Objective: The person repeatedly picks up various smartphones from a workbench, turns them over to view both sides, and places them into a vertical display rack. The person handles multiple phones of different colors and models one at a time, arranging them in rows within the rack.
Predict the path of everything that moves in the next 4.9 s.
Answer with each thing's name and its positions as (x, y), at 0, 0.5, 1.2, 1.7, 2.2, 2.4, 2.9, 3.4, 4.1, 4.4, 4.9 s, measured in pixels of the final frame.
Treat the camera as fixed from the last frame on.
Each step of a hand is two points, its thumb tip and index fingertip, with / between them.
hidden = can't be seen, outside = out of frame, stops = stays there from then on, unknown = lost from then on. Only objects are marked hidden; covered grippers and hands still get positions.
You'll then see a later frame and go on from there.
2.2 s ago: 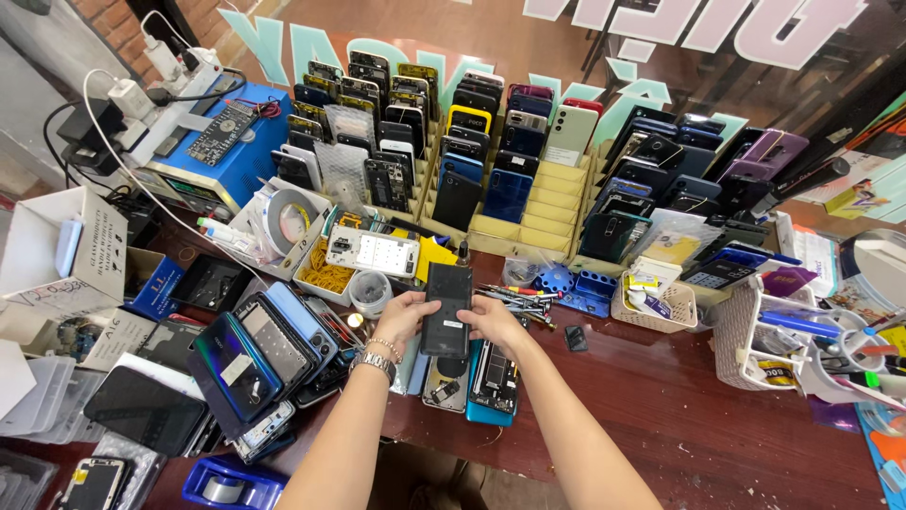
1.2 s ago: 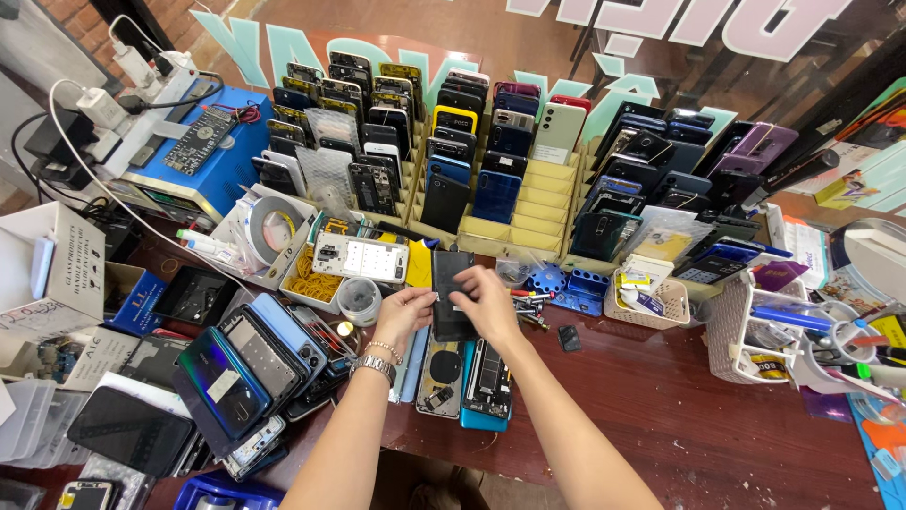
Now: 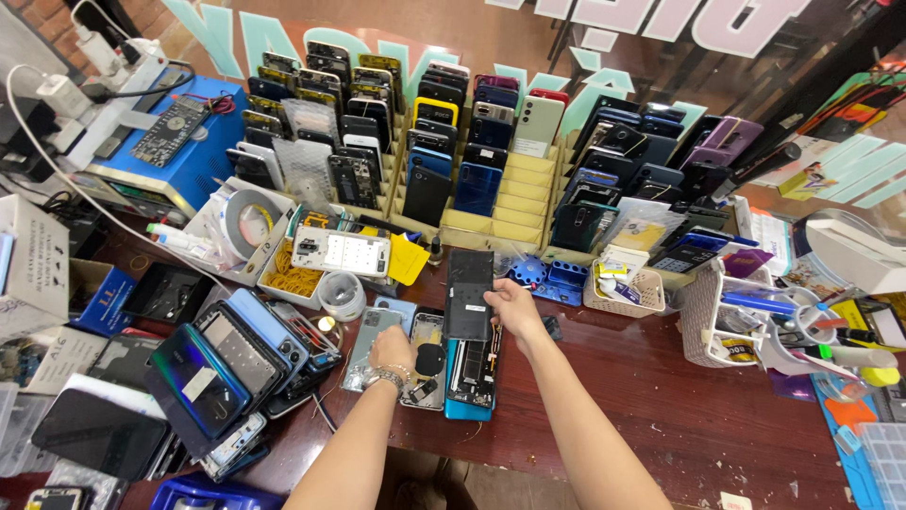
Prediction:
black phone screen panel: (469, 295) (465, 303) (414, 303) (425, 305) (426, 306) hidden hidden hidden hidden hidden hidden
white iPhone housing: (425, 360) (411, 326) (405, 309) (421, 311) (435, 309) (414, 312) (419, 317) (428, 312) (462, 275) (506, 227) (520, 205)
left hand: (411, 342)/(403, 338) (394, 313)/(391, 308) (392, 296)/(396, 292) (396, 292)/(392, 279) (434, 291)/(413, 272) (397, 280)/(422, 281) (392, 283)/(425, 292) (405, 280)/(435, 291) (437, 248)/(454, 261) (494, 234)/(477, 208) (509, 221)/(502, 206)
right hand: (486, 295)/(485, 293) (482, 302)/(483, 295) (414, 310)/(435, 283) (434, 313)/(439, 300) (421, 320)/(435, 292) (418, 324)/(419, 297) (443, 303)/(448, 291) (443, 299)/(453, 293) (475, 260)/(473, 261) (512, 220)/(512, 216) (513, 202)/(506, 194)

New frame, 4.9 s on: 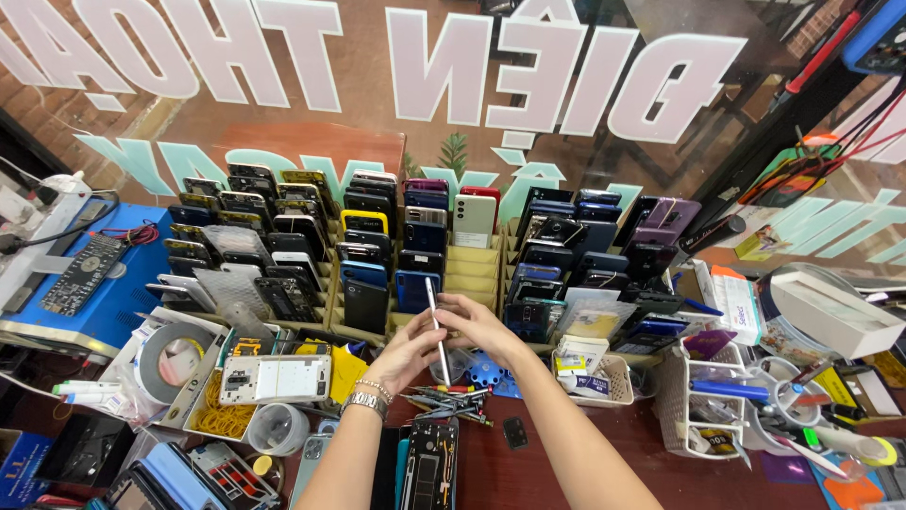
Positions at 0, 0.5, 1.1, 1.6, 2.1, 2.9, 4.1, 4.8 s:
black phone screen panel: hidden hidden hidden (375, 441) (335, 498) stops
white iPhone housing: (437, 330) (446, 360) (437, 404) (329, 404) (315, 406) (476, 263) (478, 238) (475, 234)
left hand: (440, 332)/(438, 308) (450, 359)/(451, 342) (447, 398)/(446, 379) (328, 397)/(348, 388) (293, 378)/(338, 377) (446, 280)/(445, 254) (462, 267)/(454, 244) (420, 318)/(428, 308)
right hand: (441, 312)/(438, 297) (457, 354)/(457, 325) (461, 356)/(459, 352) (399, 393)/(402, 378) (364, 386)/(370, 378) (498, 250)/(500, 253) (497, 235)/(507, 223) (460, 309)/(471, 290)

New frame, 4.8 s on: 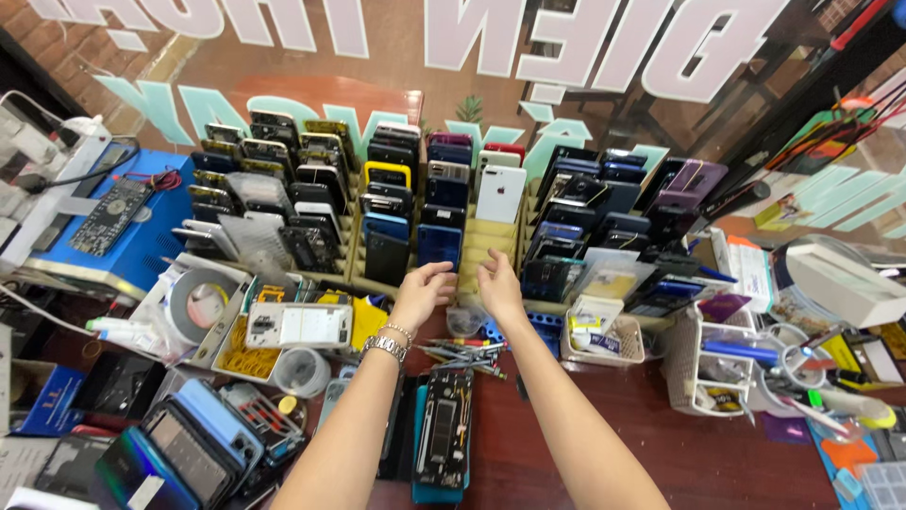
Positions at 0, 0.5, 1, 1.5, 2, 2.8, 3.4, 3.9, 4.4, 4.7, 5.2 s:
black phone screen panel: (371, 435) (371, 435) (324, 429) (325, 416) (329, 418) (344, 413) stops
black phone with exposed internals: (444, 428) (444, 428) (444, 428) (444, 428) (444, 428) (447, 420) (439, 361) (455, 343) (480, 293) (493, 253) (505, 202)
left hand: (443, 276)/(450, 266) (404, 356)/(408, 346) (382, 412)/(384, 373) (392, 422)/(389, 374) (407, 431)/(393, 373) (445, 389)/(425, 381) (429, 358)/(440, 340) (448, 338)/(458, 321) (478, 304)/(480, 278) (489, 258)/(495, 233) (478, 219)/(478, 190)
right hand: (482, 268)/(493, 251) (426, 348)/(425, 337) (424, 359)/(425, 347) (419, 363)/(421, 352) (415, 378)/(423, 357) (461, 377)/(467, 368) (472, 332)/(464, 323) (478, 312)/(474, 306) (487, 261)/(488, 255) (511, 226)/(507, 217) (522, 188)/(526, 182)

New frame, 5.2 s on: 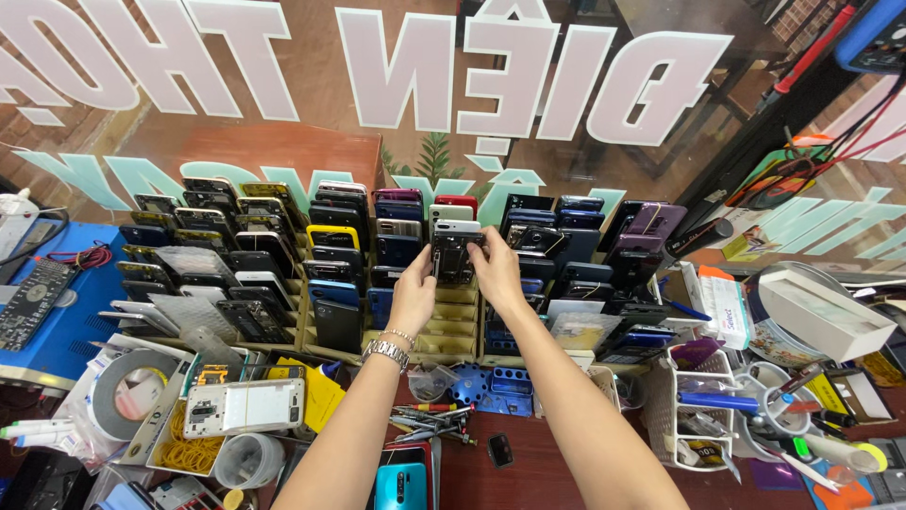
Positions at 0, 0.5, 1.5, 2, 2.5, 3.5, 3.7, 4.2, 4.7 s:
bright teal phone: (401, 487) (401, 487) (401, 487) outside (415, 441) (460, 389) (460, 381) (468, 310) (451, 269)
left hand: (428, 278)/(428, 246) (445, 280)/(422, 251) (404, 443)/(388, 450) (399, 472)/(382, 456) (412, 399)/(412, 395) (471, 347)/(469, 341) (473, 338)/(469, 331) (427, 312)/(427, 302) (427, 288)/(422, 265)
right hand: (469, 245)/(474, 237) (467, 251)/(474, 241) (424, 434)/(429, 431) (420, 466)/(435, 452) (432, 398)/(437, 395) (491, 357)/(489, 345) (490, 352)/(488, 336) (491, 293)/(497, 278) (469, 256)/(472, 242)

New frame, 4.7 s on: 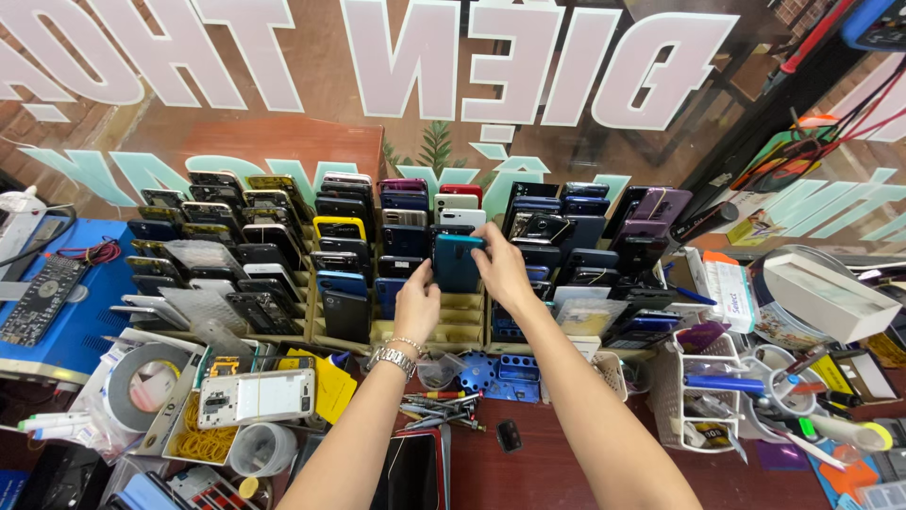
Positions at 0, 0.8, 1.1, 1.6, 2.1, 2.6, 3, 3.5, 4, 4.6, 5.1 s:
dark green phone with rubber band: (411, 472) (411, 472) (411, 472) (426, 503) (425, 489) (408, 435) (413, 434) (428, 393) (454, 287) stops
left hand: (433, 284)/(427, 261) (436, 309)/(435, 296) (413, 349)/(418, 341) (401, 457)/(395, 457) (407, 453)/(406, 458) (416, 411)/(432, 399) (408, 433)/(429, 412) (431, 383)/(433, 376) (436, 282)/(435, 262) (443, 279)/(427, 259) (438, 280)/(430, 251)
right hand: (474, 251)/(477, 237) (465, 273)/(480, 255) (438, 343)/(448, 345) (445, 457)/(450, 453) (430, 459)/(441, 446) (397, 439)/(402, 408) (430, 405)/(427, 385) (447, 362)/(450, 364) (471, 281)/(476, 273) (468, 274)/(473, 267) (471, 280)/(483, 264)

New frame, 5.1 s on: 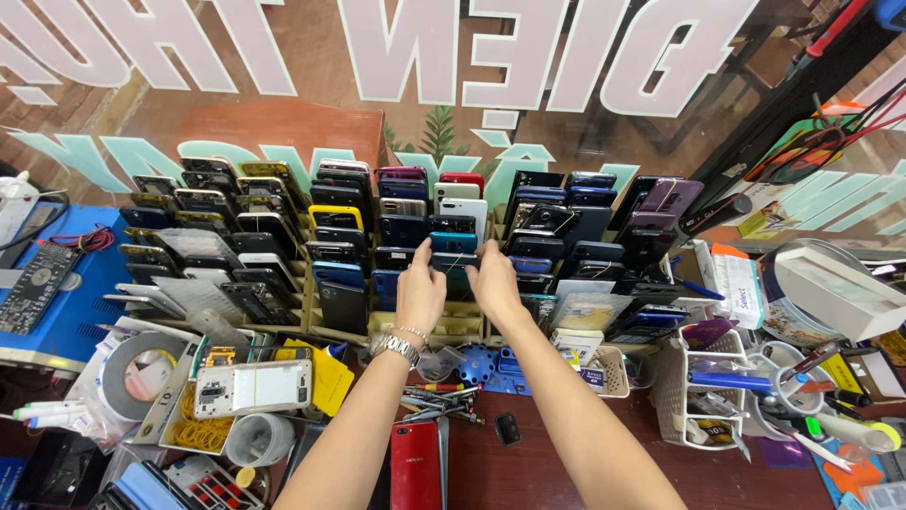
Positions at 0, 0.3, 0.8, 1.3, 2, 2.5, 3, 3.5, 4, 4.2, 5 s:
red phone: (415, 466) (415, 466) (415, 466) (422, 478) (424, 471) (429, 461) (447, 451) (457, 443) (452, 418) (452, 413) (434, 390)
white phone back cover with dark inside: outside outside outside outside outside (416, 475) (408, 445) (392, 445) (391, 425) (409, 411) (396, 394)
left hand: (435, 268)/(427, 238) (424, 289)/(425, 273) (401, 387)/(399, 387) (406, 436)/(398, 434) (413, 422)/(417, 416) (410, 396)/(418, 394) (387, 374)/(400, 372) (372, 380)/(405, 390) (378, 367)/(410, 374) (396, 374)/(403, 365) (386, 354)/(398, 342)
right hand: (469, 268)/(482, 251) (465, 276)/(480, 254) (442, 378)/(447, 374) (434, 440)/(446, 415) (408, 448)/(443, 405) (429, 432)/(430, 400) (454, 415)/(444, 405) (472, 387)/(434, 395) (461, 385)/(465, 360) (462, 379)/(462, 356) (442, 357)/(442, 337)

